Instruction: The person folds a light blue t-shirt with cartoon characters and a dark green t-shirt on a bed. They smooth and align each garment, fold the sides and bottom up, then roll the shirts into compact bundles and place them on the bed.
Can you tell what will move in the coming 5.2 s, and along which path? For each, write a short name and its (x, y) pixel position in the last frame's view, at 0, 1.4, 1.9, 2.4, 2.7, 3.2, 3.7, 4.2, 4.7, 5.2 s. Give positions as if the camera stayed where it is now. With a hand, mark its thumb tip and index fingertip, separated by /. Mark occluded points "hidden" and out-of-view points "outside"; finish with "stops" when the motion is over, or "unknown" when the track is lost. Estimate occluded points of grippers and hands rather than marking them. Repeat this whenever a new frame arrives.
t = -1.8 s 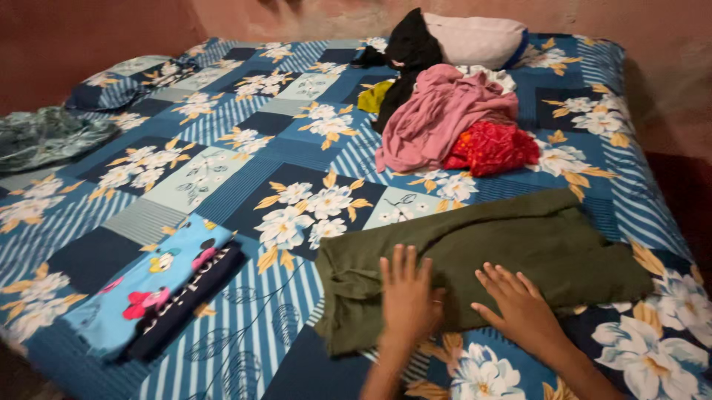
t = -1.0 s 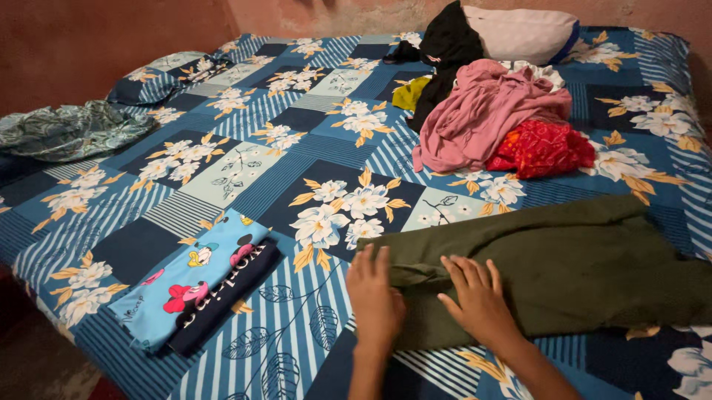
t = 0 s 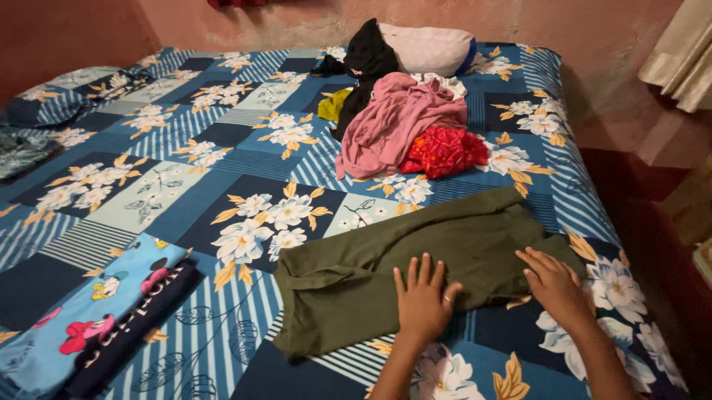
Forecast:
dark green t-shirt: (417, 261) (423, 268) (417, 268) (418, 264) (415, 269) (416, 263) (410, 264) (391, 270) stops
left hand: (459, 286)/(440, 262) (489, 303)/(457, 261) (520, 289)/(484, 244) (530, 260)/(496, 223) (537, 248)/(497, 216) (515, 220)/(479, 193) (506, 209)/(483, 197) (419, 214)/(419, 213) (463, 197)/(443, 195) (422, 203)/(414, 200)
right hand: (526, 273)/(520, 251) (556, 262)/(586, 264) (577, 247)/(576, 237) (612, 230)/(560, 221) (616, 238)/(566, 228) (584, 201)/(521, 200) (559, 188)/(514, 184) (462, 210)/(464, 195) (470, 283)/(481, 242) (459, 286)/(452, 260)

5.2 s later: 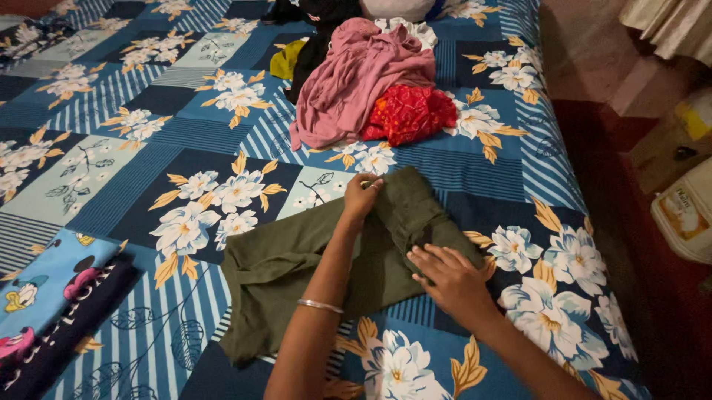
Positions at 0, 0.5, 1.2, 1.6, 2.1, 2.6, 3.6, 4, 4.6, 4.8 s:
dark green t-shirt: (350, 261) (345, 263) (337, 260) (335, 265) (337, 264) (338, 263) (328, 273) (341, 266) stops
left hand: (382, 181)/(374, 177) (374, 179)/(368, 176) (388, 217)/(395, 210) (397, 211)/(406, 220) (394, 217)/(397, 229) (359, 209)/(364, 229) (426, 283)/(395, 235) (439, 260)/(416, 221) (433, 235)/(418, 202) (424, 236)/(400, 205)
right hand: (417, 277)/(409, 250) (388, 286)/(389, 257) (435, 263)/(442, 229) (437, 263)/(441, 233) (437, 261)/(442, 233) (441, 261)/(445, 235) (423, 270)/(426, 237) (457, 252)/(467, 236) (431, 260)/(437, 226) (422, 271)/(429, 233)

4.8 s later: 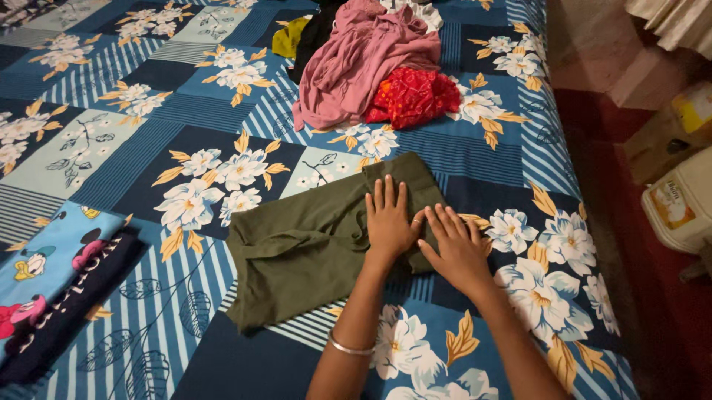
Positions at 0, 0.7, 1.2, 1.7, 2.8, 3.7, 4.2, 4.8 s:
dark green t-shirt: (339, 240) (348, 237) (345, 237) (345, 238) (333, 238) (343, 233) (347, 229) (386, 212)
left hand: (423, 211)/(400, 180) (384, 188)/(380, 176) (394, 194)/(379, 171) (386, 183)/(374, 168) (386, 224)/(362, 192) (252, 255)/(236, 257) (252, 225)/(235, 235) (366, 152)/(336, 136)
right hand: (420, 243)/(428, 207) (405, 266)/(407, 225) (405, 261)/(403, 222) (408, 250)/(403, 216) (411, 246)/(415, 213) (253, 339)/(249, 277) (274, 299)/(252, 275) (411, 230)/(416, 216)

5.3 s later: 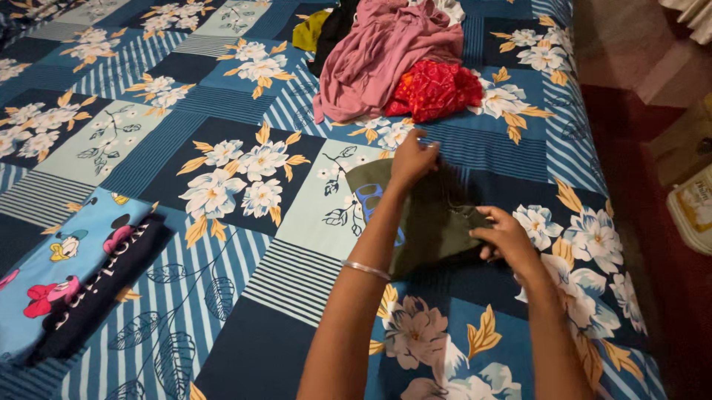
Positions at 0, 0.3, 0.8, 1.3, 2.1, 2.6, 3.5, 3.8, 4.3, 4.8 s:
dark green t-shirt: (421, 217) (419, 215) (419, 216) (404, 181) (390, 241) (391, 241) (390, 215) (393, 184) (394, 248) (390, 235)
left hand: (437, 148)/(425, 138) (409, 171)/(397, 159) (422, 172)/(407, 169) (361, 141)/(353, 125) (305, 284)/(332, 261) (333, 233)/(320, 229) (330, 224)/(311, 180) (320, 217)/(306, 174) (338, 268)/(324, 217) (327, 212)/(324, 202)
right hand: (472, 230)/(472, 211) (464, 222)/(483, 211) (463, 244)/(473, 232) (474, 176)/(479, 167) (471, 286)/(436, 262) (449, 232)/(463, 222) (451, 219)/(453, 201) (463, 220)/(466, 194) (471, 279)/(468, 253) (451, 212)/(448, 210)

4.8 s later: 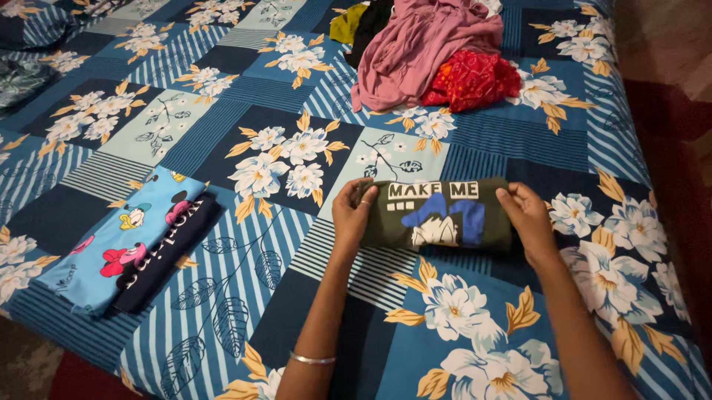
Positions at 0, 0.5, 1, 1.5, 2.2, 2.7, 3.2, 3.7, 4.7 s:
dark green t-shirt: (436, 214) (440, 222) (443, 220) (438, 221) (437, 224) (405, 209) (256, 209) (168, 214) (164, 214)
left hand: (376, 190)/(372, 181) (376, 203)/(367, 188) (404, 208)/(396, 181) (421, 226)/(399, 192) (394, 216)/(366, 226) (334, 215)/(342, 210) (133, 247)/(154, 236) (52, 256)/(39, 258) (100, 226)/(73, 211)
right hand: (499, 194)/(495, 193) (500, 202)/(506, 190) (485, 204)/(491, 179) (452, 225)/(466, 192) (484, 226)/(508, 226) (458, 200)/(457, 185) (258, 175)/(261, 169) (156, 172)/(166, 160) (112, 222)/(93, 197)

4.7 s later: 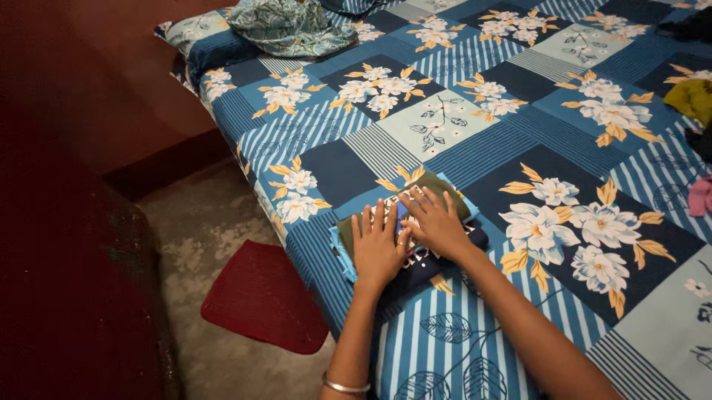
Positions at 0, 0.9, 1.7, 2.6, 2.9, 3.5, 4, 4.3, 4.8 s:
dark green t-shirt: (403, 218) (377, 220) stops
pink garment: (701, 197) (701, 197) (701, 197) (701, 197) (701, 197) outside outside outside outside
left hand: (407, 230)/(392, 205) (505, 240)/(503, 199) outside outside outside outside outside outside outside
right hand: (404, 225)/(402, 196) (506, 237)/(511, 197) outside outside outside outside outside outside outside

